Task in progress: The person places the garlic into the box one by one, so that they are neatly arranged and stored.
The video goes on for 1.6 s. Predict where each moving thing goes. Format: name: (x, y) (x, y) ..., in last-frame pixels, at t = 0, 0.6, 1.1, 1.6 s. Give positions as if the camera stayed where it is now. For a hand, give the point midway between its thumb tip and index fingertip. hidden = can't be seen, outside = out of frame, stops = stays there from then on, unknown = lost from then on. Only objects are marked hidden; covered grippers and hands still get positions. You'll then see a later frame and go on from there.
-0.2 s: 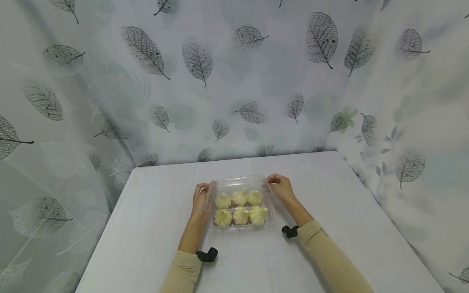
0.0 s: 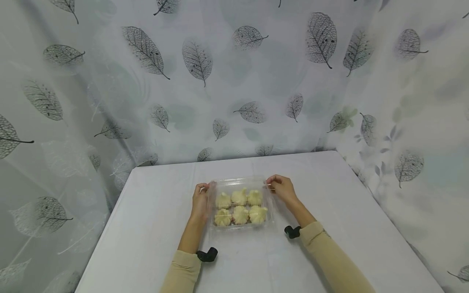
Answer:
left hand: (212, 188) (210, 188) (208, 201) (209, 216)
right hand: (271, 182) (270, 185) (275, 195) (276, 211)

